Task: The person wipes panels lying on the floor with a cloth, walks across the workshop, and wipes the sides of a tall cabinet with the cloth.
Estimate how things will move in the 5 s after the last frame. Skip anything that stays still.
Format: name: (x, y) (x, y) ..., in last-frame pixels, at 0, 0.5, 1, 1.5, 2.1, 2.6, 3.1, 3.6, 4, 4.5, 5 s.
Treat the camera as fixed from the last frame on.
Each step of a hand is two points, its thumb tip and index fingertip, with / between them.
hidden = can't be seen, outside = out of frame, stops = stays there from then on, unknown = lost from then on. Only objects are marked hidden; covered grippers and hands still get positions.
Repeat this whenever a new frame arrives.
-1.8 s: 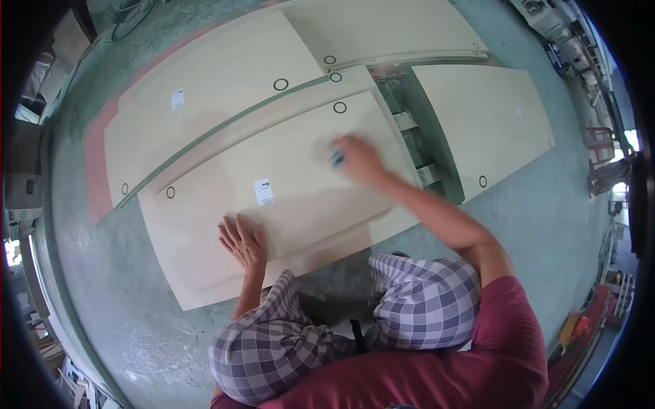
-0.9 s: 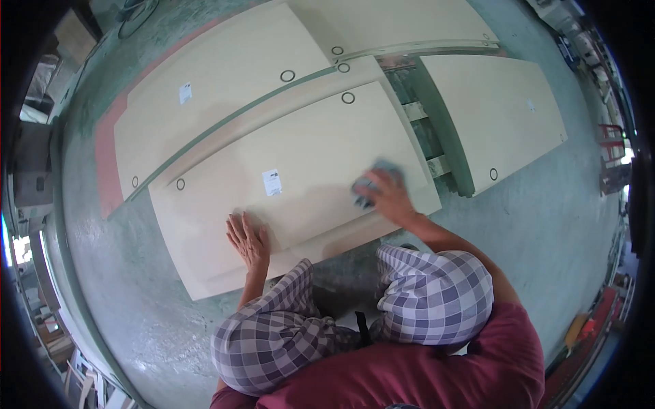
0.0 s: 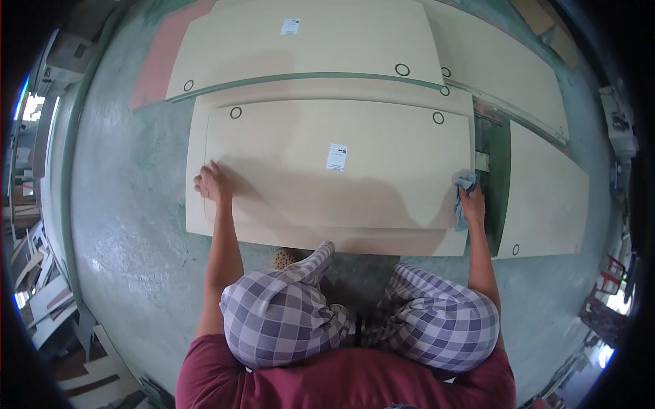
blue-grey wiping cloth: (464, 196) (488, 169) (464, 146) (368, 137) (331, 215) (380, 224) (459, 174) (499, 186) (520, 173) (512, 156) (499, 221)
left hand: (213, 163)/(210, 170) (255, 198)/(245, 186) (245, 346)/(246, 319) (239, 305)/(251, 288) (279, 185)/(284, 177) (326, 200)/(320, 176) (326, 214)/(324, 181) (316, 219)/(317, 182) unknown
right hand: (461, 186)/(474, 184) (488, 163)/(499, 151) (469, 159)/(473, 139) (382, 142)/(368, 116) (333, 229)/(312, 220) (379, 242)/(361, 233) (460, 185)/(465, 173) (493, 183)/(503, 173) (517, 167)/(527, 162) (508, 150)/(517, 142) (493, 218)/(507, 214)

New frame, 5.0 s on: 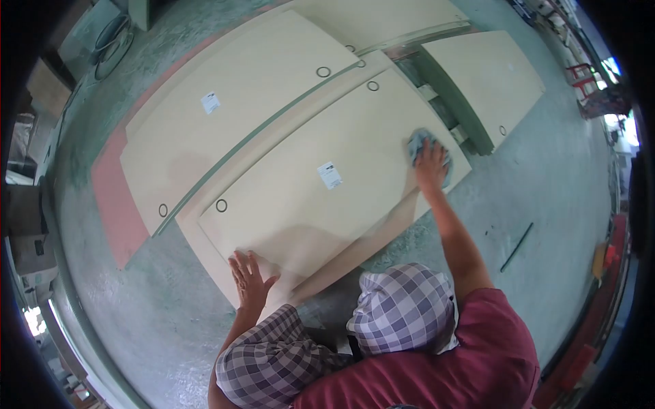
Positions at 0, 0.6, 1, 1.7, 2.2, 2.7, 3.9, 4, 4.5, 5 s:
blue-grey wiping cloth: (427, 152) (404, 156) (419, 154) (411, 139) (405, 109) (213, 197) (413, 141) (384, 156) (425, 181) (387, 171)
left hand: (277, 278)/(250, 253) (247, 271)/(226, 264) (247, 272)/(229, 268) (254, 273)/(230, 266) (256, 274)/(228, 264) (207, 282)/(204, 271) (251, 260)/(231, 247) (251, 260)/(231, 247) (246, 260)/(233, 244) (228, 260)/(218, 238)
right hand: (419, 156)/(428, 140) (406, 155)/(418, 137) (417, 148)/(429, 136) (415, 136)/(424, 120) (402, 105)/(410, 98) (203, 205)/(201, 192) (408, 147)/(414, 132) (382, 164)/(382, 147) (434, 183)/(439, 171) (398, 168)/(395, 150)

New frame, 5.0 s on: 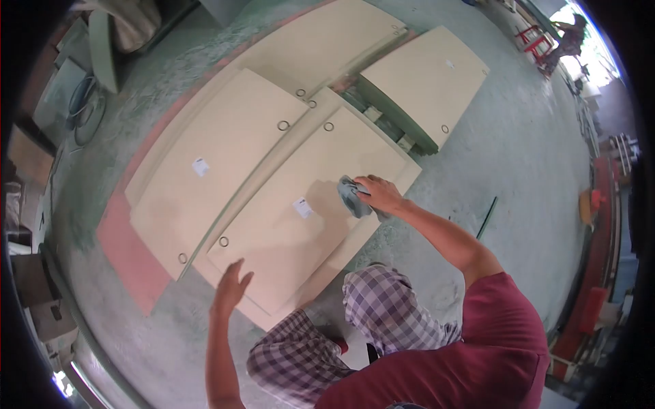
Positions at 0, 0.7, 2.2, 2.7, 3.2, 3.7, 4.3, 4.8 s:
blue-grey wiping cloth: (353, 196) (494, 302) (578, 313) (588, 261) (600, 189) (596, 170) (591, 149) (590, 153)
left hand: (251, 274)/(242, 260) (211, 397)/(216, 395) (471, 332)/(443, 318) (472, 221)/(448, 231) (517, 48)/(500, 48) (509, 115)/(497, 133) (506, 68)/(496, 76) (500, 86)/(487, 94)
right hand: (361, 193)/(358, 180) (506, 294)/(509, 274) (587, 305)/(586, 300) (594, 261)/(592, 261) (603, 180)/(601, 183) (599, 162)/(599, 161) (594, 144)/(595, 146) (594, 149)/(594, 151)

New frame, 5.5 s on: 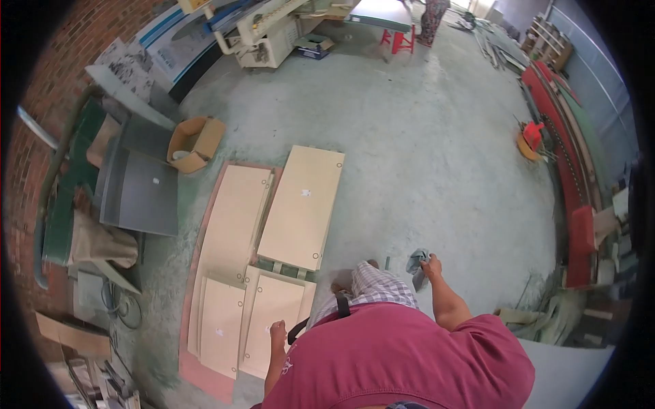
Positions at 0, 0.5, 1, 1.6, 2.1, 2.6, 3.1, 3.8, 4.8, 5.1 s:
blue-grey wiping cloth: (418, 265) (429, 260) (459, 263) (479, 285) (476, 284) (511, 221) (511, 231) (546, 201) (542, 183) (538, 181)
left hand: (284, 319)/(284, 321) (293, 299)/(294, 304) (331, 248)/(326, 244) (463, 63)/(464, 57) (428, 168)/(424, 169) (447, 140)/(443, 142) (513, 87)/(513, 82) (515, 127)/(511, 125) (506, 115)/(502, 113) (499, 106)/(496, 105)
right hand: (421, 263)/(432, 254) (432, 257)/(443, 250) (463, 261)/(472, 261) (484, 283)/(490, 288) (479, 286)/(481, 296) (516, 222)/(520, 231) (516, 231)/(518, 240) (549, 200)/(551, 205) (545, 182)/(548, 190) (540, 180)/(543, 189)

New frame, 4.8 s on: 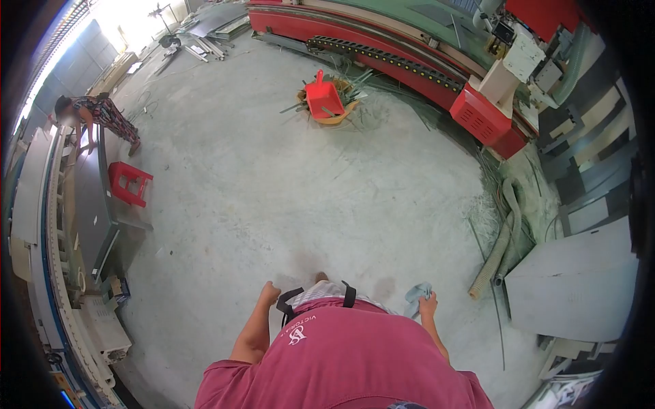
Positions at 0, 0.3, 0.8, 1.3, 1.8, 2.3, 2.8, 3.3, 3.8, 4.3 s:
blue-grey wiping cloth: (417, 298) (408, 296) (387, 224) (359, 113) (418, 119) (502, 163) (535, 286) (554, 346) (571, 361) hidden
left hand: (277, 289)/(270, 280) (257, 278)/(252, 271) (249, 251)/(246, 249) (262, 144)/(258, 142) (374, 84)/(380, 82) (500, 166)/(501, 167) (538, 286)/(532, 286) (557, 345)/(552, 346) (570, 361)/(571, 357) (586, 339)/(585, 334)
right hand: (421, 298)/(433, 291) (411, 299)/(423, 295) (391, 221)/(402, 215) (365, 111)/(368, 108) (428, 119)/(433, 121) (510, 174)/(507, 178) (540, 284)/(534, 294) (557, 347)/(551, 352) (569, 364)/(573, 365) unknown

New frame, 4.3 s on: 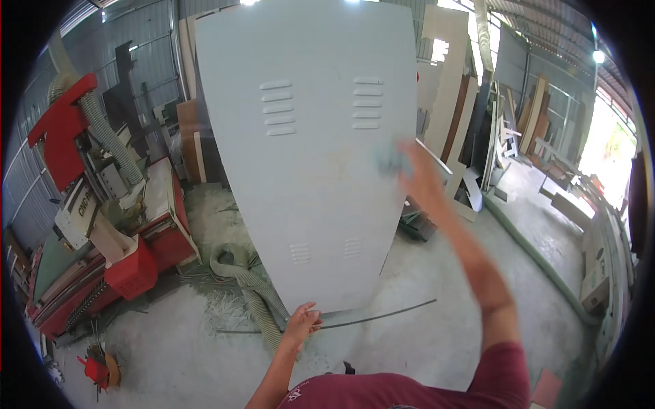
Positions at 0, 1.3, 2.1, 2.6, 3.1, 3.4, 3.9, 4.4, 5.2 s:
blue-grey wiping cloth: (392, 160) (356, 182) (315, 166) (312, 201) (259, 53) (233, 31) (268, 244) (230, 35) (241, 121)
left hand: (319, 313)/(316, 304) (353, 358)/(352, 359) (388, 408)/(391, 408) (338, 400)/(339, 402) outside (291, 405)/(294, 406) outside (279, 404)/(283, 405) outside
right hand: (404, 172)/(399, 147) (359, 172)/(351, 171) (317, 153)/(304, 152) (321, 196)/(317, 194) (277, 54)/(261, 43) (248, 28)/(236, 19) (268, 241)/(264, 240) (247, 39)/(233, 26) (253, 122)/(245, 117)

